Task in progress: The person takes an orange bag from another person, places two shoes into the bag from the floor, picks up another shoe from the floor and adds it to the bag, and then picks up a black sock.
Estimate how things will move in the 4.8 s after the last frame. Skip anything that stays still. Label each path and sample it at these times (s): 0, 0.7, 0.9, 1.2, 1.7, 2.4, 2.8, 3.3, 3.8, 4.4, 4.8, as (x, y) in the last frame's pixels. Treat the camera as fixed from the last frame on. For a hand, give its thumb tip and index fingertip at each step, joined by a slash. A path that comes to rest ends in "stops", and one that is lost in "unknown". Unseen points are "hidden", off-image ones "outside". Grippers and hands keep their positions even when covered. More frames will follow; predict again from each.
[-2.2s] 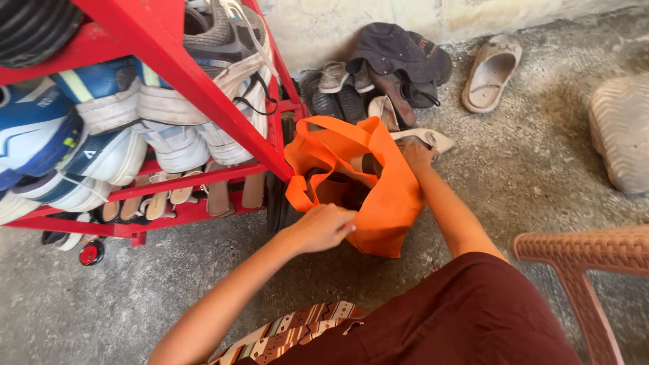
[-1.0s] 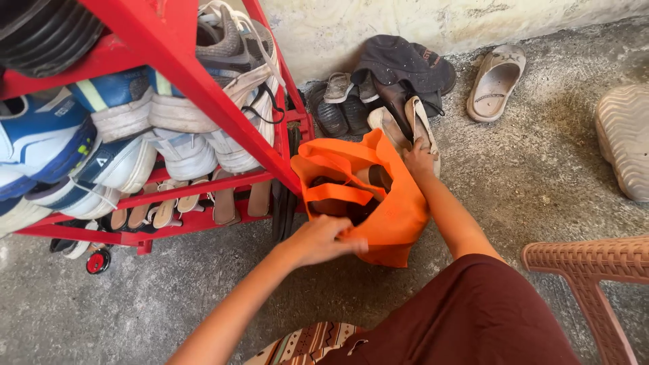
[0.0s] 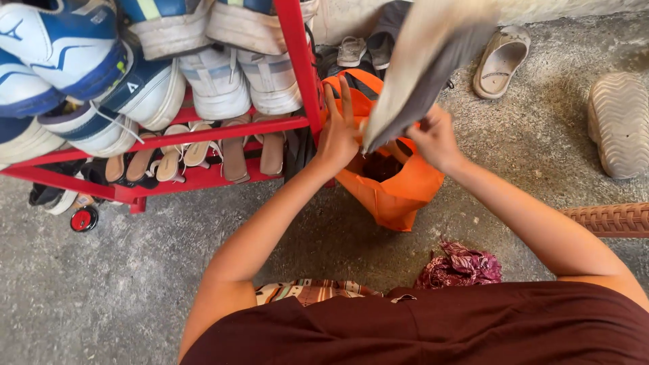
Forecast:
orange fabric tote bag: (390, 180) (394, 188) (395, 181) (391, 177) (387, 182) (404, 181) (418, 179) (434, 169) (396, 195) (376, 153) (359, 151)
beige wedge sandal: (426, 71) (369, 135) (366, 130) (364, 128) (367, 134) (399, 118) (416, 124) (504, 114) (448, 164) (390, 111) (377, 122)
beige wedge sandal: (411, 51) (382, 97) (378, 99) (372, 96) (370, 100) (367, 107) (372, 135) (434, 95) (377, 145) (332, 103) (328, 99)
left hand: (350, 134)/(340, 78) (376, 149)/(377, 120) (376, 135)/(364, 103) (377, 128)/(353, 95) (383, 133)/(359, 99) (351, 99)/(333, 55) (355, 94)/(360, 100) (375, 112)/(362, 100) (335, 80)/(333, 15) (326, 86)/(312, 54) (303, 128)/(295, 85)
right hand: (402, 123)/(399, 118) (410, 175)/(399, 158) (417, 141)/(418, 118) (422, 128)/(433, 96) (399, 157)/(403, 160) (560, 130)/(526, 93) outside/(638, 60) (558, 122)/(551, 119) (467, 129)/(449, 113) (433, 43)/(427, 21) (460, 89)/(464, 81)

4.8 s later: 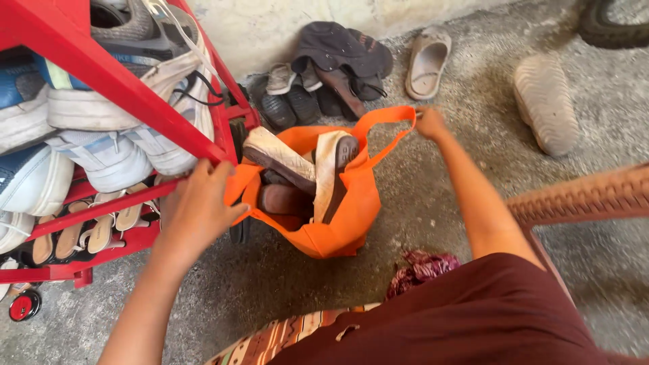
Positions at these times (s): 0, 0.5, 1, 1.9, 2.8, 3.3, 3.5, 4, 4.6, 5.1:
orange fabric tote bag: (319, 203) (319, 192) (319, 196) (336, 237) (322, 227) (322, 254) (337, 250) (312, 249) (313, 239) (320, 226)
beige wedge sandal: (332, 172) (331, 167) (330, 174) (361, 236) (358, 165) (353, 205) (356, 200) (328, 258) (318, 249) (329, 238)
beige wedge sandal: (281, 159) (282, 154) (278, 160) (305, 168) (295, 171) (295, 193) (326, 216) hidden hidden hidden
brown sandal: (342, 91) (341, 86) (330, 98) (241, 281) (288, 236) (290, 275) (271, 293) (233, 303) (231, 284) (247, 262)
left hand: (246, 210)/(229, 171) (242, 216)/(220, 201) (245, 216)/(225, 218) (261, 142)/(263, 154) (252, 148)/(252, 151) (285, 197)/(267, 164) (321, 198)/(314, 170) (346, 202)/(336, 159) (304, 160)/(294, 134) (297, 168)/(302, 152)
right hand: (409, 120)/(411, 112) (349, 130)/(368, 104) (340, 138)/(336, 138) (415, 201)/(374, 163) (413, 158)/(400, 125) (397, 183)/(358, 137) (382, 164)/(354, 127) (314, 189)/(311, 180) (320, 168)/(305, 166) (328, 171)/(327, 169)

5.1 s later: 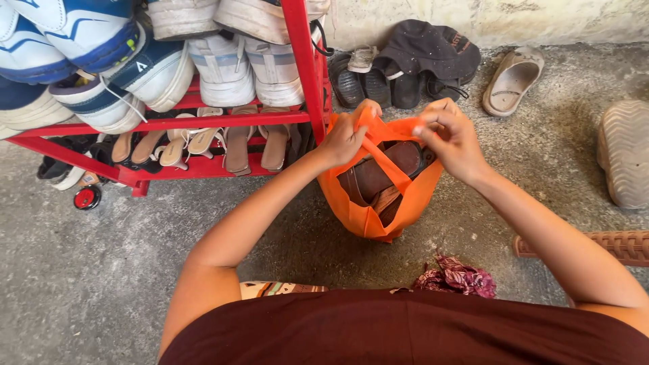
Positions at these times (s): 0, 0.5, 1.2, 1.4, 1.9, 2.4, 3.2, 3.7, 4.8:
orange fabric tote bag: (380, 185) (378, 193) (372, 195) (372, 194) (380, 181) (370, 188) (423, 155) (405, 152) (357, 116)
brown sandal: (380, 172) (378, 185) (369, 192) (377, 186) (391, 163) (369, 175) (440, 133) (396, 131) hidden
left hand: (369, 122)/(378, 107) (391, 145)/(383, 142) (384, 163)/(376, 162) (390, 165)/(374, 163) (388, 179)/(371, 181) (325, 173)/(329, 166) (379, 212)/(349, 148) (388, 186)/(354, 166) (293, 138)/(286, 127)
right hand: (413, 129)/(411, 127) (385, 154)/(396, 141) (392, 147)/(397, 134) (395, 139)/(400, 120) (403, 128)/(404, 108) (387, 170)/(388, 148) (467, 121)/(484, 96) (416, 123)/(428, 98) (340, 175)/(342, 160)

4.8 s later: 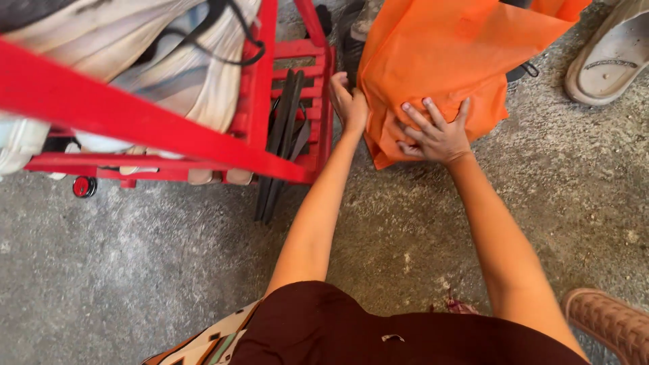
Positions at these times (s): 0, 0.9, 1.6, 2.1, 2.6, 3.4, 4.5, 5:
orange fabric tote bag: (436, 66) (432, 73) (432, 71) (429, 71) (433, 69) (417, 75) stops
brown sandal: hidden (459, 13) (458, 16) (450, 21) (454, 17) (431, 21) hidden hidden
black sock: (322, 20) (308, 23) outside (349, 1) outside outside (388, 140) (446, 134)
left hand: (351, 88)/(344, 74) (317, 46)/(315, 13) (334, 18)/outside (340, 34)/(352, 2) (336, 3)/outside (350, 1)/outside (367, 136)/(386, 128) (345, 167)/(346, 143)
right hand: (401, 141)/(406, 123) (394, 145)/(403, 133) (386, 144)/(387, 127) (386, 150)/(384, 128) (386, 144)/(385, 123) (378, 149)/(371, 130) (407, 146)/(396, 129) (563, 89)/(562, 81)

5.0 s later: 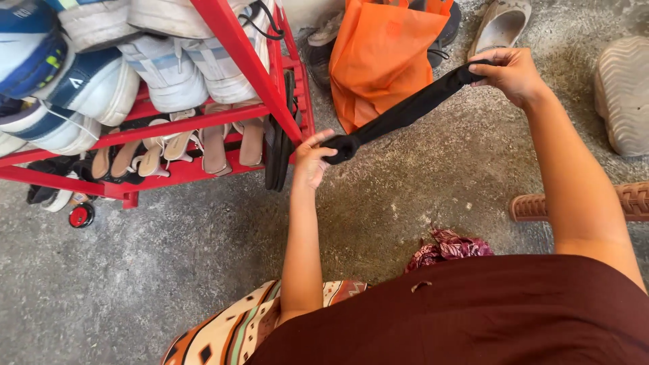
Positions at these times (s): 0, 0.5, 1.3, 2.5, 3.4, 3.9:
black sock: (406, 112) (410, 103) (396, 140) (438, 65) (370, 158) (380, 125)
left hand: (333, 152)/(330, 133) (326, 144)/(340, 150) (355, 144)/(362, 132) (406, 155)/(403, 164) (358, 136)/(352, 134) (360, 153)/(364, 152)
right hand: (474, 65)/(473, 61) (471, 43)/(468, 64) (407, 130)/(403, 127) (447, 48)/(449, 55) (388, 175)/(380, 143) (411, 124)/(408, 118)

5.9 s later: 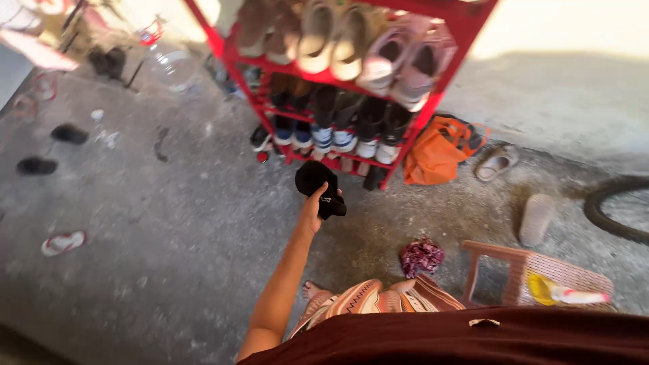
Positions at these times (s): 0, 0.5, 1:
black sock: (319, 188) (253, 233) (247, 250)
left hand: (325, 184)/(329, 181) (256, 226)/(261, 221) (245, 241)/(250, 237)

